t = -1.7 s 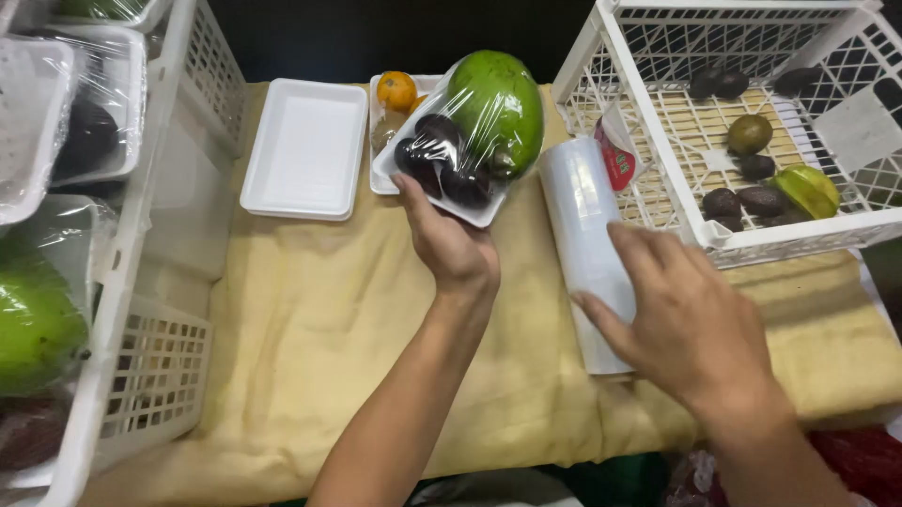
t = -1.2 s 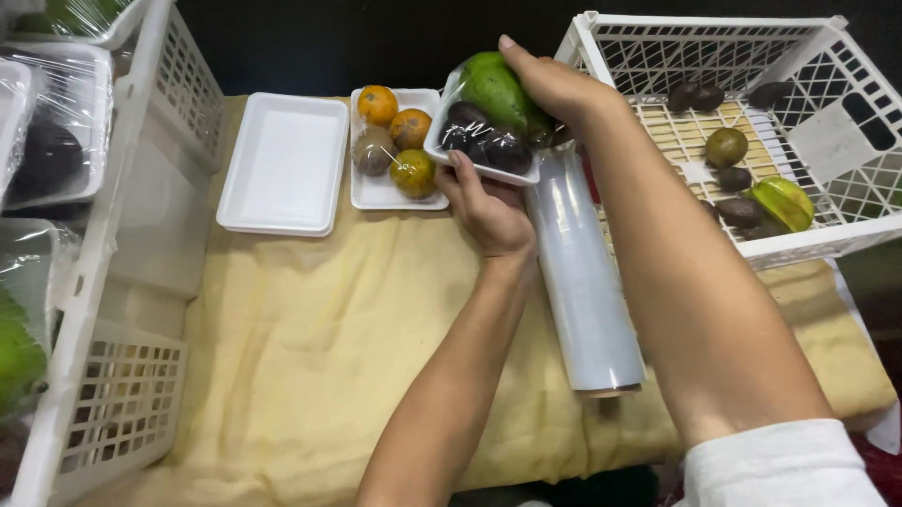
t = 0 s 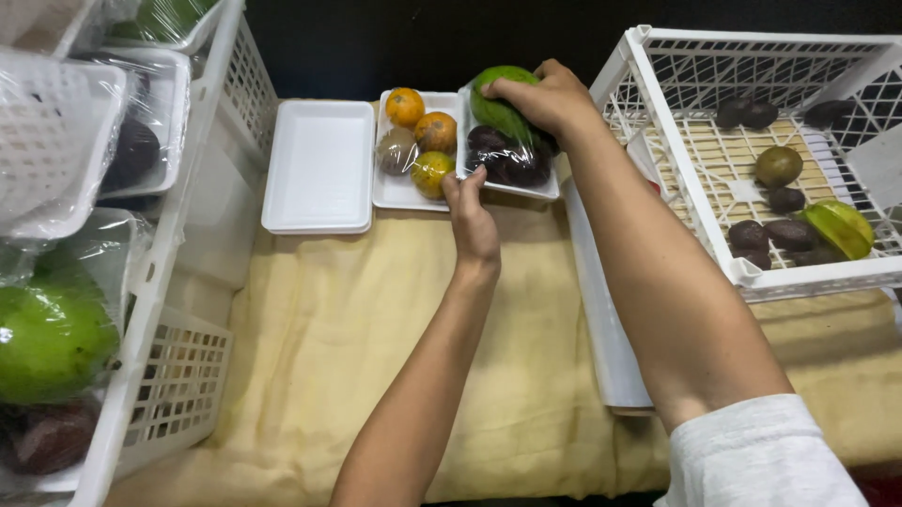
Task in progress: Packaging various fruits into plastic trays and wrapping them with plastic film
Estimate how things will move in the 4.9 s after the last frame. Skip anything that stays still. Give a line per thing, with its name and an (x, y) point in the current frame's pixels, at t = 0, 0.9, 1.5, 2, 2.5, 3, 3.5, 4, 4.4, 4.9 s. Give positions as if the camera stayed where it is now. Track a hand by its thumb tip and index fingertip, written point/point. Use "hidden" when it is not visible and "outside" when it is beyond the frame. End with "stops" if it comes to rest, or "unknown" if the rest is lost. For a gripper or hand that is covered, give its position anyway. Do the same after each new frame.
wrapped tray of green mango and dark fruits: (509, 135) (514, 155) stops
white foam tray: (320, 165) (320, 165) (320, 165) (320, 165) (319, 165) (318, 167) (309, 152) (418, 243) (447, 310) (459, 327)
left hand: (476, 173)/(474, 174) (508, 223)/(495, 204) (495, 235)/(471, 220) (282, 239)/(272, 231) (275, 243)/(260, 231) (278, 242)/(260, 227) (269, 239)/(241, 220) (317, 265)/(301, 235) (368, 287)/(364, 256) (378, 288)/(372, 289)
right hand: (485, 88)/(524, 87) (495, 110)/(537, 102) (545, 101)/(536, 105) (431, 82)/(437, 73) (369, 104)/(361, 85) (370, 118)/(359, 102) (370, 86)/(363, 94) (520, 258)/(517, 230) (531, 350)/(536, 322) (551, 385)/(563, 332)

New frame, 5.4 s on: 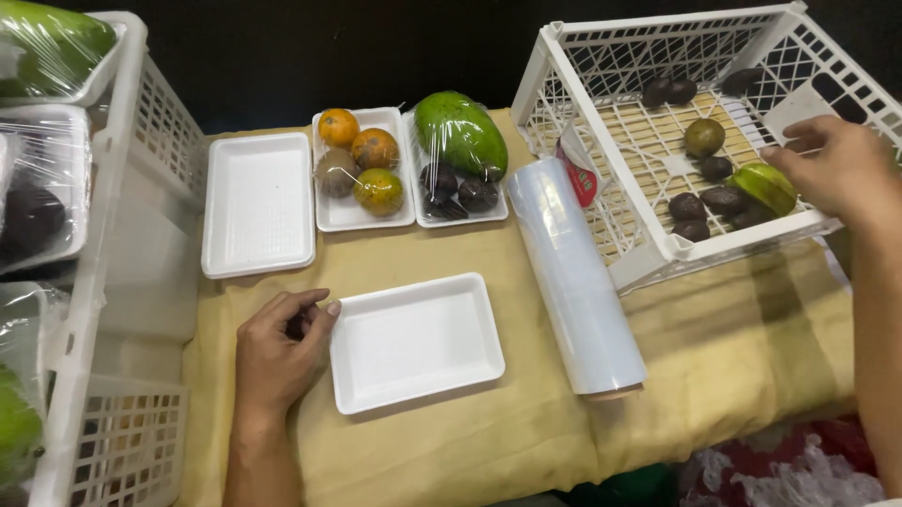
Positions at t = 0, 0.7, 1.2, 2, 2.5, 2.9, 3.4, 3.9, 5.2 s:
green starfruit: (764, 187) (764, 188) (786, 117) (485, 323) (453, 317) stops
round olive-brown fruit: (703, 137) (703, 137) (703, 137) (703, 137) (703, 137) (703, 137) (703, 137) (703, 137) (782, 141)
left hand: (332, 308)/(328, 298) (331, 309)/(329, 306) (303, 311)/(296, 304) (467, 321)/(449, 313) (431, 317)/(426, 292) (425, 320)/(418, 293) (323, 319)/(316, 305) (328, 320)/(323, 308) (333, 320)/(328, 311)
right hand: (765, 150)/(787, 139) (742, 187)/(772, 171) (818, 106)/(836, 83) (495, 307)/(492, 274) (480, 304)/(459, 271) (496, 309)/(477, 278) (722, 82)/(728, 80) (631, 194)/(611, 169) (761, 158)/(784, 131)

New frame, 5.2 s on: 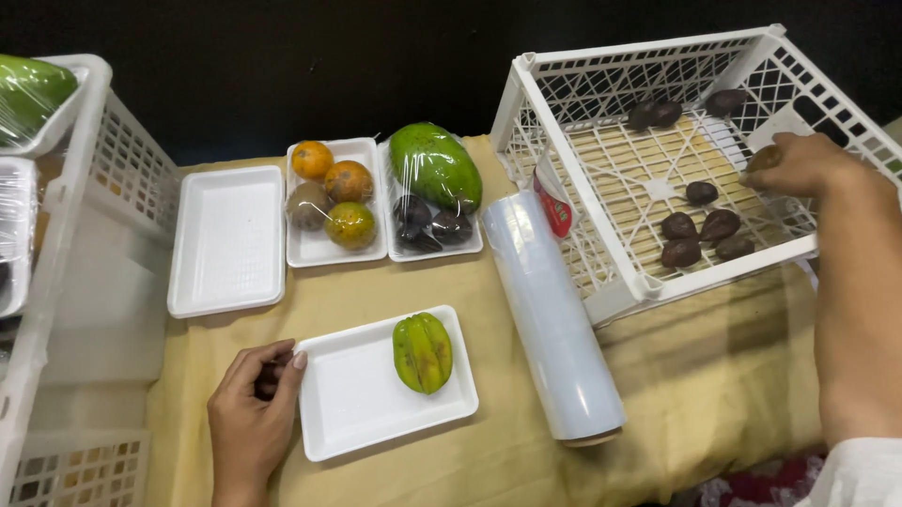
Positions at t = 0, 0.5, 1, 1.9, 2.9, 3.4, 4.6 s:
round olive-brown fruit: (765, 162) (763, 157) (762, 168) (732, 133) (294, 492) (321, 391) (338, 378)
left hand: (298, 358)/(295, 347) (299, 359)/(294, 347) (298, 360)/(294, 347) (286, 359)/(281, 345) (378, 451)/(341, 382) (367, 374)/(328, 377) (358, 393)/(334, 358)
right hand: (743, 181)/(767, 153) (741, 182)/(760, 139) (743, 188)/(760, 174) (724, 143)/(749, 117) (383, 428)/(362, 366) (563, 276)/(549, 223) (677, 256)/(671, 237)

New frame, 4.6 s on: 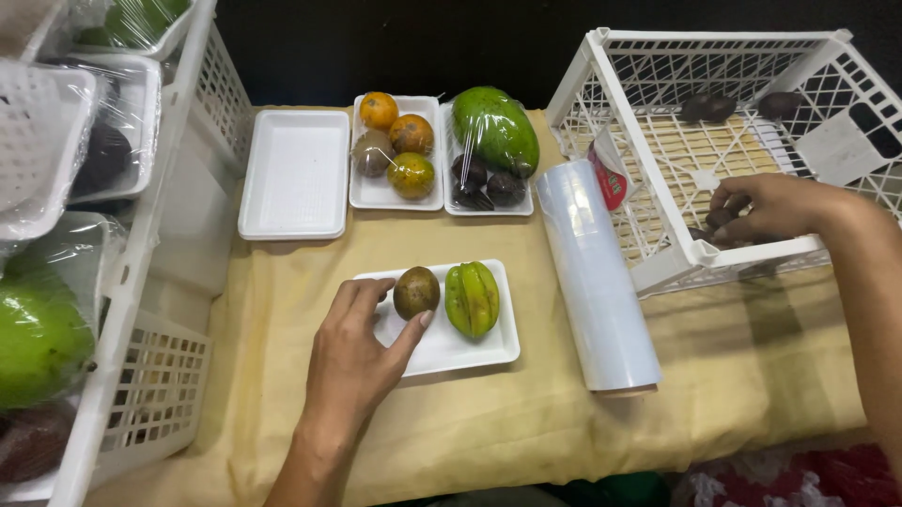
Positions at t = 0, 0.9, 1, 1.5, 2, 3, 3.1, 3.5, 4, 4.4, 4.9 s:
dark brown snake fruit: (720, 218) (501, 321) (477, 325) (375, 318) (379, 314) stops
dark brown snake fruit: (703, 235) (703, 235) (703, 235) (703, 235) (703, 235) (719, 160) (698, 189) (622, 256) (412, 354) stops
dark brown snake fruit: (764, 219) (764, 219) (764, 219) (764, 219) (764, 219) (764, 219) (764, 219) (764, 219) (764, 219) (764, 219) (742, 229)
left hand: (423, 317)/(402, 284) (507, 368)/(491, 281) (482, 368)/(462, 284) (394, 340)/(372, 310) (397, 334)/(371, 309) (509, 313)/(491, 259) (573, 304)/(554, 237) (605, 283)/(597, 216) (416, 371)/(408, 344) (411, 368)/(410, 348) (410, 373)/(400, 346)
right hand: (720, 240)/(715, 223) (525, 361)/(523, 347) (525, 371)/(527, 340) (723, 189)/(741, 162) (709, 243)/(699, 211) (701, 205)/(736, 125) (677, 241)/(721, 144) (605, 312)/(649, 201) (751, 166)/(767, 142) (771, 191)/(797, 179) (745, 246)/(756, 224)

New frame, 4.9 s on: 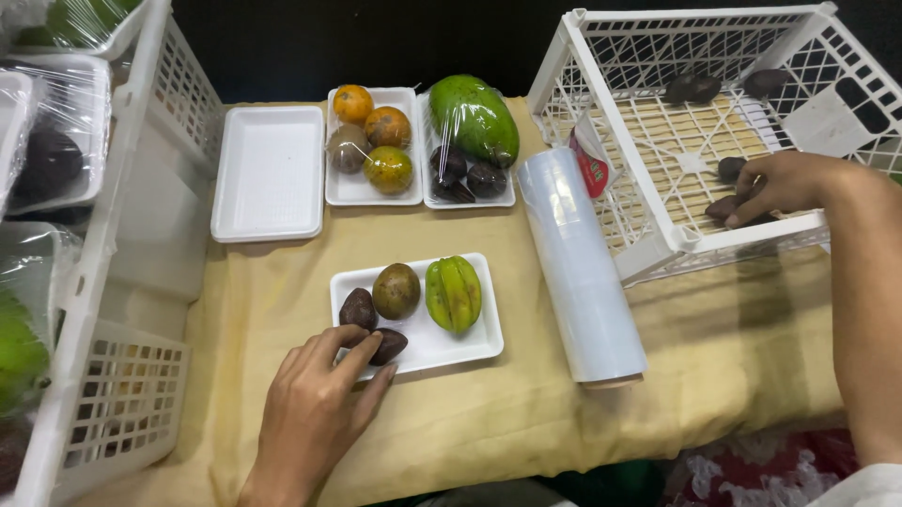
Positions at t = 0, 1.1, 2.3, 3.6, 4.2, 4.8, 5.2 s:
dark brown snake fruit: (385, 345) (369, 359) hidden hidden hidden hidden hidden
dark brown snake fruit: (727, 208) (606, 303) (426, 339) hidden hidden hidden (406, 324)
dark brown snake fruit: (757, 220) (757, 220) (757, 220) (739, 117) (533, 279) (458, 351) (449, 353)
left hand: (389, 369)/(378, 341) (582, 342)/(552, 223) (415, 349)/(433, 334) (506, 292)/(498, 244) (533, 305)/(531, 263) (443, 357)/(456, 358) (442, 357)/(447, 354)
right hand: (731, 226)/(742, 204) (604, 313)/(605, 262) (756, 161)/(782, 158) (726, 146)/(774, 89) (539, 317)/(565, 267) (705, 143)/(724, 131) (676, 174)/(693, 156)

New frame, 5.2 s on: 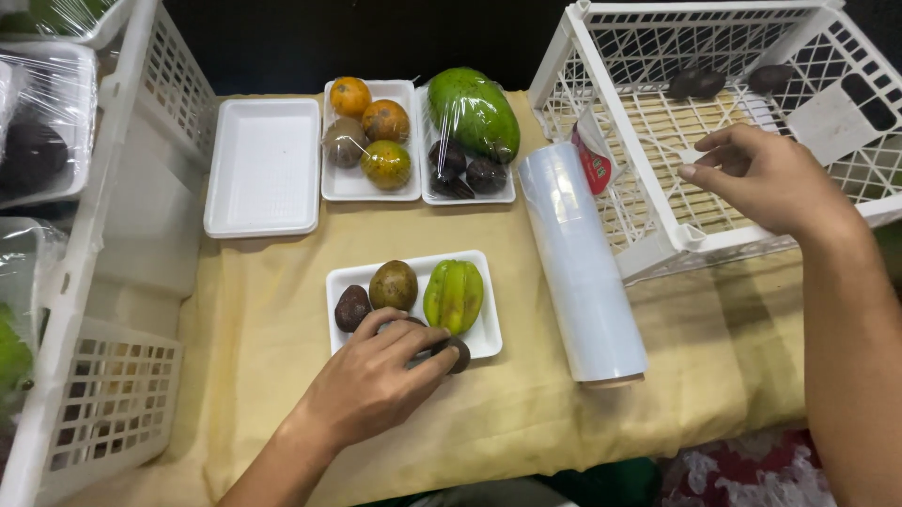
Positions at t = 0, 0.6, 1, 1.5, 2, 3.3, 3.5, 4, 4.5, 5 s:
green starfruit: (452, 296) (452, 296) (452, 296) (452, 296) (452, 296) (442, 280) (447, 281) stops
dark brown snake fruit: (451, 353) (454, 332) (454, 327) (443, 325) (433, 343) (435, 321) (436, 323) (434, 334) stops
left hand: (445, 358)/(450, 355) (454, 345)/(445, 331) (452, 345)/(438, 328) (436, 339)/(431, 319) (420, 359)/(418, 336) (423, 338)/(420, 313) (420, 330)/(424, 323) (417, 354)/(423, 336) (399, 349)/(403, 338) (356, 352)/(339, 319)
right hand: (684, 172)/(701, 154) (677, 179)/(695, 158) (676, 179)/(699, 158) (536, 338)/(542, 302) (476, 349)/(482, 347) (473, 276)/(471, 264) (477, 277)/(474, 267) (661, 178)/(670, 165) (721, 182)/(740, 141) (774, 100)/(785, 121)

